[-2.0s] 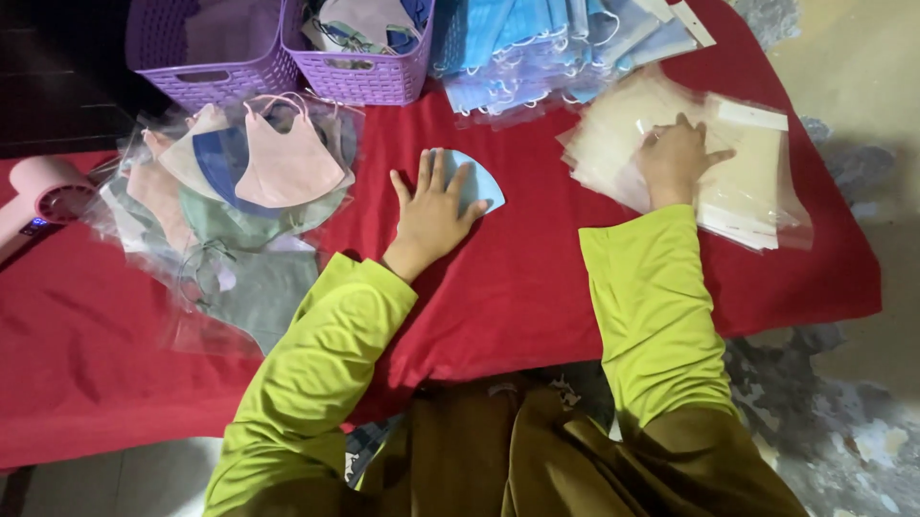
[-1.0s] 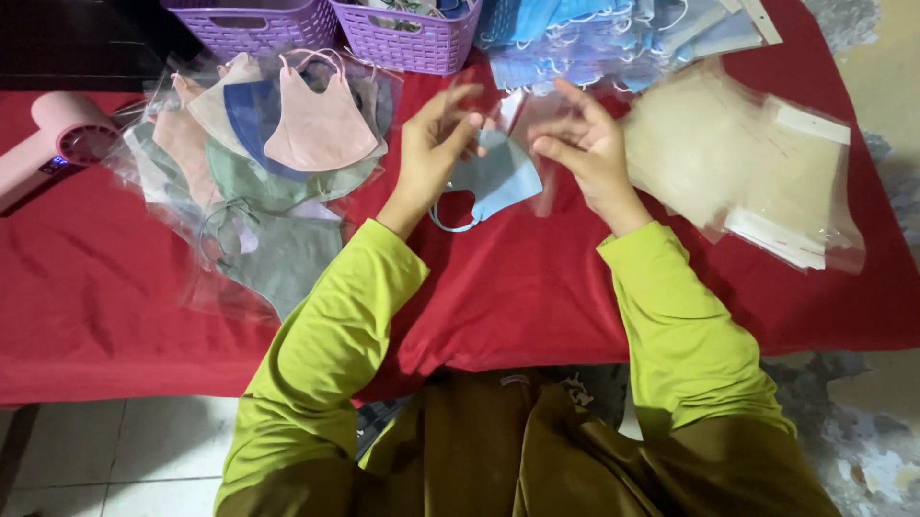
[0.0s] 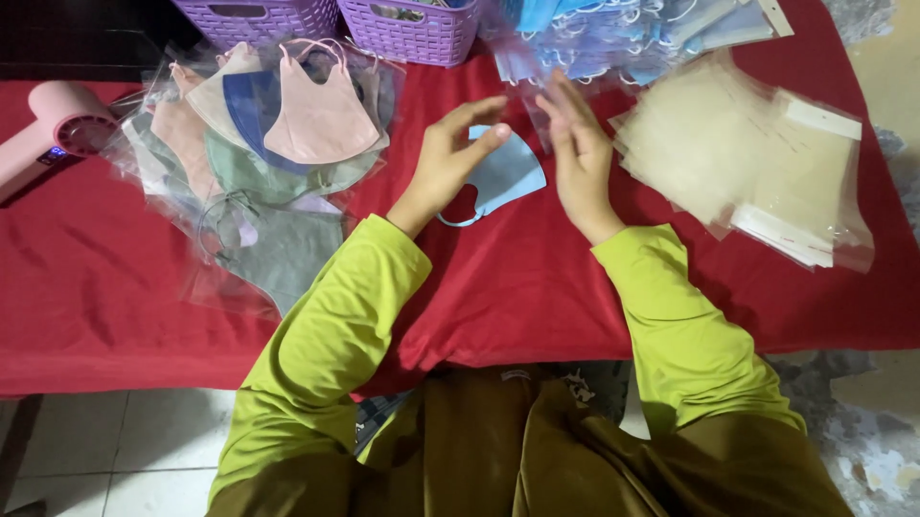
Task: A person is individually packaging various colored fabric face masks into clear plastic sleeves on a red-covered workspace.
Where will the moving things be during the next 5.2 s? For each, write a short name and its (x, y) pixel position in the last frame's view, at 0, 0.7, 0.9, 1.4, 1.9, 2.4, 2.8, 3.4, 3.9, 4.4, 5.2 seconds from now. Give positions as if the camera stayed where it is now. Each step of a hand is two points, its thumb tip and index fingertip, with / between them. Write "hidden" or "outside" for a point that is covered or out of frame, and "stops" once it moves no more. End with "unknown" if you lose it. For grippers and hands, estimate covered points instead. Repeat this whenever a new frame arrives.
light blue fabric mask: (503, 169) (503, 169) (491, 172) (541, 127) (554, 107) (539, 118) (522, 129) (506, 148) (509, 149) (506, 153) (468, 91)
clear plastic sleeve: (532, 83) (466, 106) (466, 107) (444, 105) (450, 103) (452, 112) (452, 115) (478, 113) (488, 112) (488, 108) (442, 83)
left hand: (505, 128)/(504, 98) (434, 93)/(420, 69) (435, 91)/(420, 69) (421, 86)/(403, 65) (423, 86)/(408, 61) (434, 93)/(424, 68) (439, 90)/(430, 61) (464, 104)/(452, 57) (485, 124)/(478, 69) (490, 138)/(493, 82) (435, 92)/(395, 35)
right hand: (556, 120)/(545, 87) (510, 163)/(540, 142) (502, 182)/(527, 168) (553, 123)/(554, 117) (558, 116)/(568, 101) (542, 125)/(549, 108) (529, 136)/(531, 117) (508, 155)/(508, 143) (507, 153)/(510, 150) (518, 138)/(516, 156) (538, 132)/(518, 121)

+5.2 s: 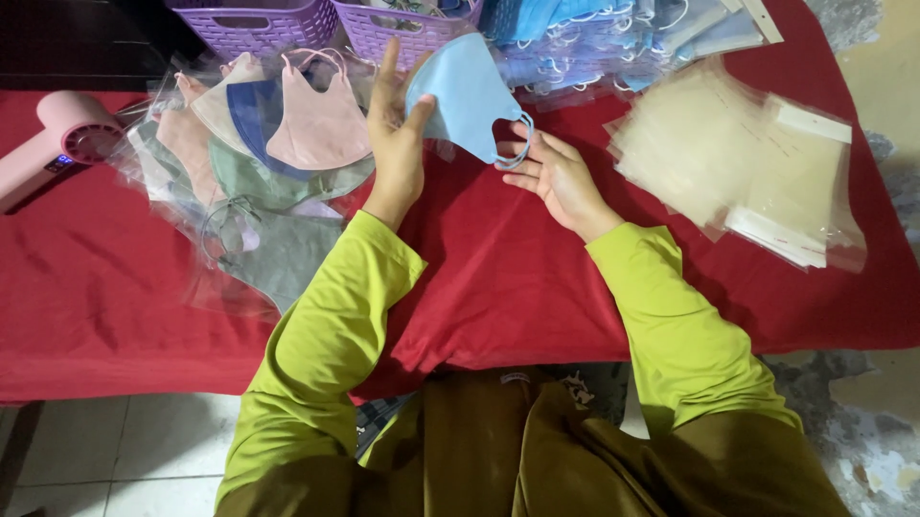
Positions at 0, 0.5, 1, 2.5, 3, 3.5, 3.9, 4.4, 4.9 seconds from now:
light blue fabric mask: (463, 95) (487, 112) (488, 118) (504, 112) (506, 110) (517, 113) (518, 116) (512, 114) (516, 107)
clear plastic sleeve: (438, 89) (461, 98) (463, 104) (475, 103) (474, 101) (484, 101) (485, 105) (489, 102) (497, 103)
left hand: (432, 97)/(393, 43) (457, 108)/(424, 51) (451, 118)/(430, 63) (485, 128)/(453, 69) (488, 126)/(454, 72) (489, 130)/(464, 81) (489, 128)/(471, 80) (493, 133)/(472, 83) (488, 121)/(494, 115)
right hand: (533, 136)/(514, 125) (522, 146)/(518, 147) (516, 152)/(510, 147) (519, 143)/(518, 142) (523, 142)/(519, 140) (522, 140)/(530, 158) (518, 146)/(520, 135) (520, 145)/(527, 154) (520, 141)/(524, 139)

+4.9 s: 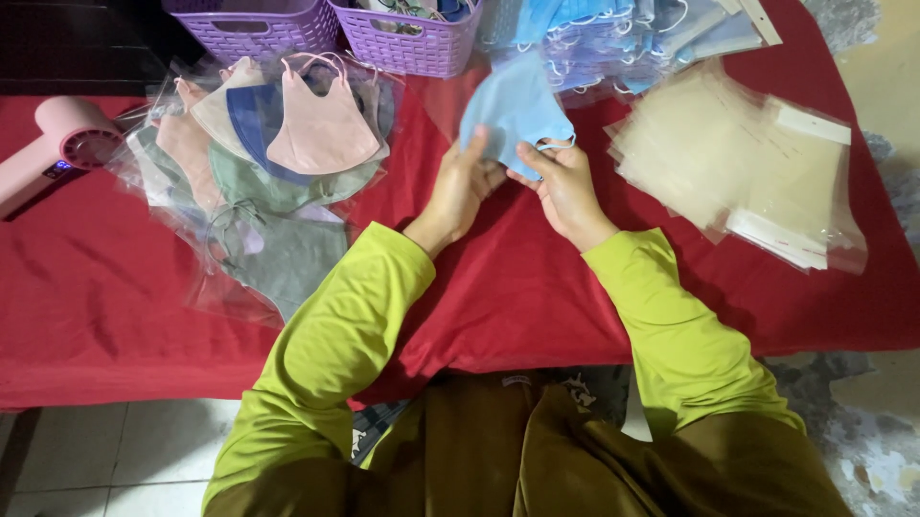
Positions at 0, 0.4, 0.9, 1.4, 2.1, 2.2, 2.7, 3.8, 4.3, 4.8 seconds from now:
light blue fabric mask: (515, 109) (525, 105) (519, 110) (526, 105) (527, 108) (532, 101) (526, 100) (512, 108) stops
clear plastic sleeve: (496, 105) (515, 99) (507, 102) (516, 99) (526, 100) (528, 93) (519, 91) (501, 99) (514, 102) (510, 106)
left hand: (487, 123)/(493, 117) (497, 134)/(515, 129) (489, 131)/(513, 125) (495, 141)/(513, 135) (500, 148)/(506, 138) (501, 150)/(507, 137) (506, 153)/(509, 142) (496, 134)/(500, 164) (526, 158)/(523, 172) (533, 148)/(535, 164)

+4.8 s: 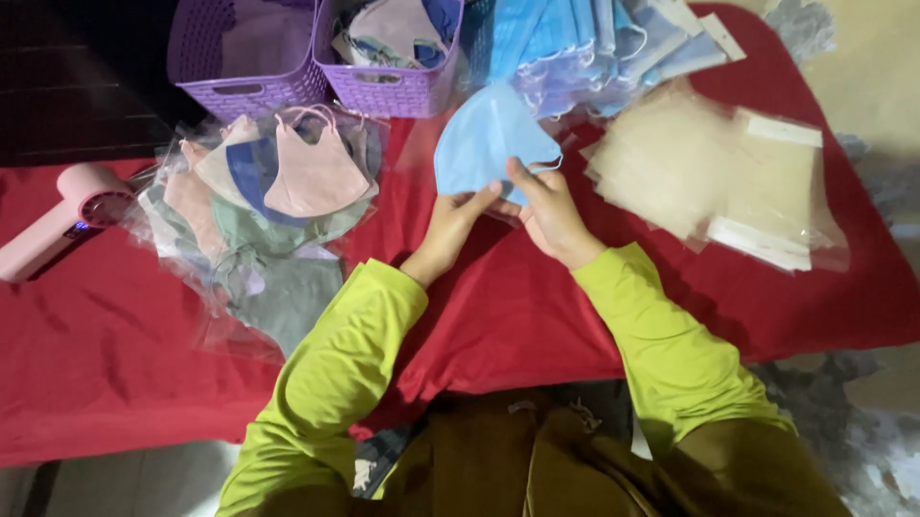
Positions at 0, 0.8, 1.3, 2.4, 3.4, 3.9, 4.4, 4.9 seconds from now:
light blue fabric mask: (492, 141) (486, 147) (484, 149) (501, 122) (366, 170) (375, 156) stops
clear plastic sleeve: (489, 141) (484, 149) (483, 152) (513, 123) (366, 169) (373, 157) stops
left hand: (509, 179)/(514, 193) (524, 184)/(519, 194) (525, 190)/(525, 201) (462, 163)/(407, 126) (418, 161)/(372, 103) (431, 41)/(405, 40) (409, 24)/(383, 37) (375, 55)/(376, 40)
right hand: (505, 162)/(510, 182) (498, 161)/(497, 173) (513, 162)/(526, 182) (553, 138)/(564, 132) (543, 149)/(543, 130) (539, 155)/(537, 143) (535, 154)/(531, 145) (534, 156)/(529, 148)

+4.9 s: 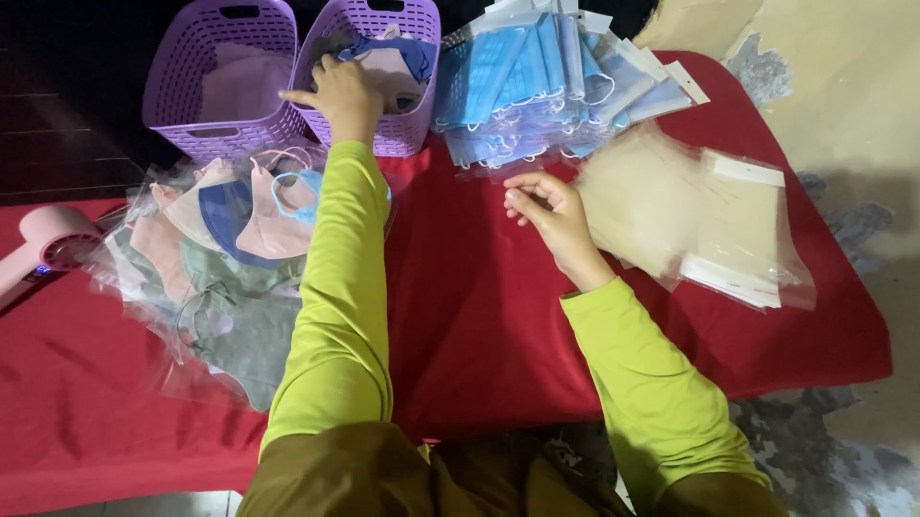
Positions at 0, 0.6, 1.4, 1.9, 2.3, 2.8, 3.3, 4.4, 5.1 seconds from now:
pale pink fabric mask: (385, 72) (384, 70) (376, 28) (509, 199) (505, 247) (439, 268) stops
clear plastic sleeve: hidden hidden hidden hidden (643, 181) (619, 169) (493, 196) (467, 197) (472, 182)
left hand: (356, 93)/(357, 78) (401, 90)/(346, 71) (357, 64)/(346, 33) (498, 229)/(487, 221) (486, 256)/(492, 240) (481, 258)/(486, 231) (489, 246)/(479, 192) (434, 201)/(415, 162) (433, 196)/(422, 177)
right hand: (510, 194)/(506, 186) (506, 196)/(502, 188) (506, 200)/(501, 192) (578, 160)/(574, 147) (661, 188)/(666, 189) (639, 164)/(635, 158) (504, 198)/(501, 181) (504, 200)/(511, 190) (510, 198)/(520, 201)

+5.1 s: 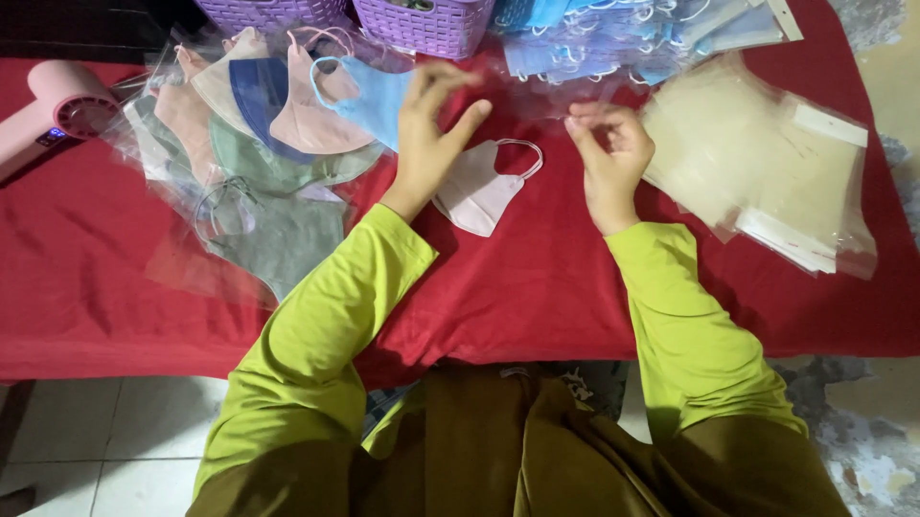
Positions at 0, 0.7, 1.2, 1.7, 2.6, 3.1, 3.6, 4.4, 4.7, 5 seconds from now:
pale pink fabric mask: (477, 191) (477, 191) (467, 188) (474, 176) (539, 103) (535, 109) (542, 106) (506, 127) (502, 133) (496, 132)
clear plastic sleeve: (529, 95) (467, 97) (444, 79) (437, 66) (456, 107) (464, 106) (471, 112) (478, 102) stops
left hand: (486, 104)/(476, 80) (451, 100)/(412, 47) (432, 85)/(381, 39) (430, 80)/(414, 56) (459, 89)/(451, 93) (467, 91)/(458, 94) (478, 99)/(470, 97) (478, 101)/(465, 49) (488, 106)/(491, 64) (482, 103)/(489, 70)
right hand: (569, 117)/(581, 121) (510, 155)/(527, 108) (472, 186)/(468, 128) (470, 165)/(485, 153) (553, 95)/(555, 90) (525, 106)/(549, 89) (532, 101)/(548, 88) (516, 106)/(498, 99) (507, 114)/(492, 106) (519, 108)/(507, 104)

